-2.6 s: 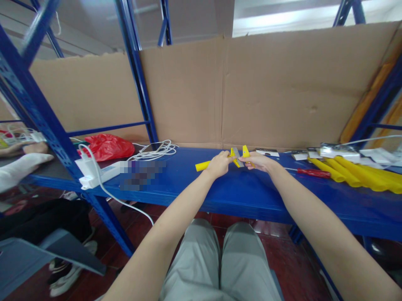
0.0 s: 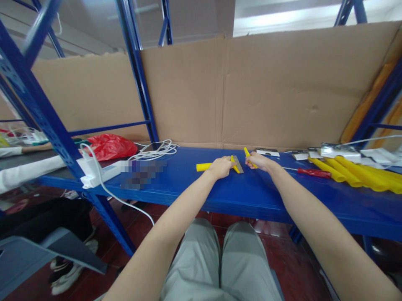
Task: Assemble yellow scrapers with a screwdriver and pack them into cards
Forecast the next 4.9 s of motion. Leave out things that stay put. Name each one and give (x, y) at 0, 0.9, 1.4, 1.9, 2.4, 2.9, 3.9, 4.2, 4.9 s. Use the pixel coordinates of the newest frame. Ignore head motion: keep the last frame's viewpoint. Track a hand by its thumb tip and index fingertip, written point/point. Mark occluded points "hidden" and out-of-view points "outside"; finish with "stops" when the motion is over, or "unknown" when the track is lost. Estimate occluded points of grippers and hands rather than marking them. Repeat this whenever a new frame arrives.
yellow scraper clamp plate: (249, 156) (245, 156) (243, 159) (238, 165) (238, 165) (238, 162) (240, 161) (241, 163) (242, 165)
metal scraper blade: (239, 165) (234, 165) (237, 167) hidden hidden hidden hidden hidden (246, 169)
left hand: (231, 166)/(235, 166) (227, 166)/(231, 167) (230, 168)/(234, 155) (231, 168)/(235, 155) (231, 168)/(234, 163) (231, 163)/(234, 163) (229, 164)/(240, 158) (232, 166)/(241, 161) (235, 168)/(240, 166)
right hand: (243, 161)/(246, 160) (243, 158)/(246, 158) (238, 157)/(245, 157) (235, 163)/(242, 163) (236, 165)/(241, 164) (239, 158)/(239, 158) (239, 156)/(239, 156) (239, 158)/(240, 159) (239, 158)/(238, 155)

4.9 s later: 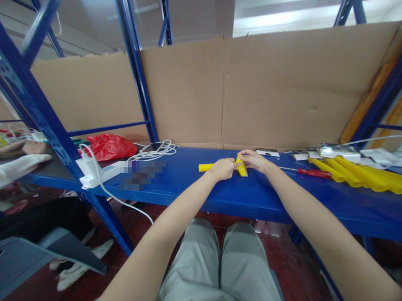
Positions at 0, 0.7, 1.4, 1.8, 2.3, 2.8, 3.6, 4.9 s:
yellow scraper clamp plate: (242, 165) (242, 166) (242, 164) (242, 164) (238, 159) (236, 158) stops
left hand: (235, 168)/(240, 166) (236, 168)/(240, 167) (234, 167)/(241, 164) (234, 166)/(241, 163) (228, 162)/(237, 159) (227, 161)/(236, 157) (227, 162)/(236, 157) (225, 161)/(232, 155)

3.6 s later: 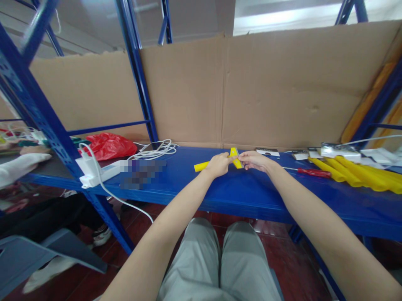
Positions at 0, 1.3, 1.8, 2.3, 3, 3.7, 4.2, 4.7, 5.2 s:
yellow scraper handle: (212, 164) (210, 163) (210, 163) (210, 164) (211, 164) (212, 164) (211, 162) (213, 160) (210, 156)
yellow scraper clamp plate: (236, 158) (234, 158) (233, 156) (234, 157) (234, 156) (234, 156) (233, 153) (233, 149) (204, 135)
left hand: (227, 161)/(237, 156) (226, 160)/(232, 154) (225, 159)/(231, 153) (225, 160)/(232, 153) (226, 160)/(233, 153) (226, 160)/(234, 152) (225, 157)/(232, 149) (229, 152)/(235, 144) (213, 134)/(211, 140)
right hand: (235, 160)/(237, 159) (235, 154)/(238, 160) (276, 162)/(278, 161) (270, 160)/(273, 157) (274, 162)/(274, 158) unknown

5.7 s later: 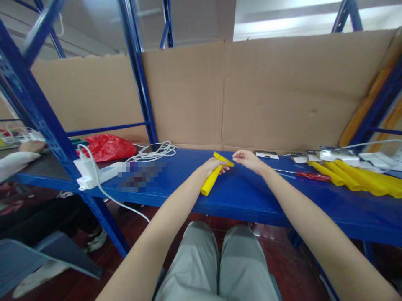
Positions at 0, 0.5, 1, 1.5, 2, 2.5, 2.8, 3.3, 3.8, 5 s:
yellow scraper clamp plate: (224, 160) (225, 159) (225, 158) (224, 157) (223, 156) (223, 155) (224, 154) (224, 154) (225, 155) (216, 156)
left hand: (227, 164)/(230, 165) (229, 163)/(231, 165) (229, 162)/(231, 164) (229, 160)/(230, 161) (228, 160)/(228, 160) (229, 159)/(229, 160) (230, 159)/(229, 159) (230, 159)/(229, 161) (233, 160)/(230, 161) (221, 157)/(219, 158)
right hand: (233, 160)/(233, 157) (230, 164)/(232, 160) (230, 162)/(232, 159) (230, 159)/(232, 156) (230, 158)/(231, 156) (229, 157)/(229, 157) (230, 157)/(231, 158) (230, 158)/(233, 159) (230, 159)/(233, 159) (251, 151)/(248, 154)

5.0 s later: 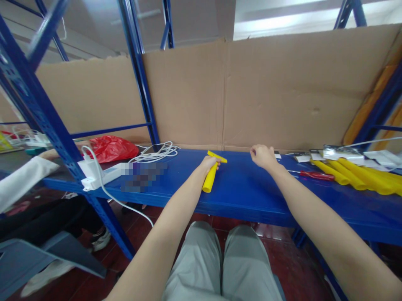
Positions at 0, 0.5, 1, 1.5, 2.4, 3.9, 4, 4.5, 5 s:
red-handled screwdriver: (306, 174) (306, 174) (298, 172) (272, 165) (269, 159) (265, 160) stops
right hand: (253, 151)/(250, 153) (292, 165)/(289, 166) (296, 169)/(291, 169) (272, 166)/(265, 164) (270, 161)/(267, 159) (265, 161)/(261, 159) stops

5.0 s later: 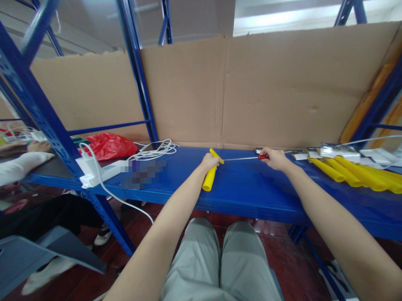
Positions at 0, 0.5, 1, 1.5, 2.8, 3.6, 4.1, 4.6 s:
right hand: (263, 158)/(259, 156) (263, 158)/(259, 156) (260, 155)/(256, 155) (256, 160)/(256, 159) (258, 160)/(258, 160) (257, 164)/(257, 164) (258, 159)/(256, 155) (253, 160)/(256, 160)

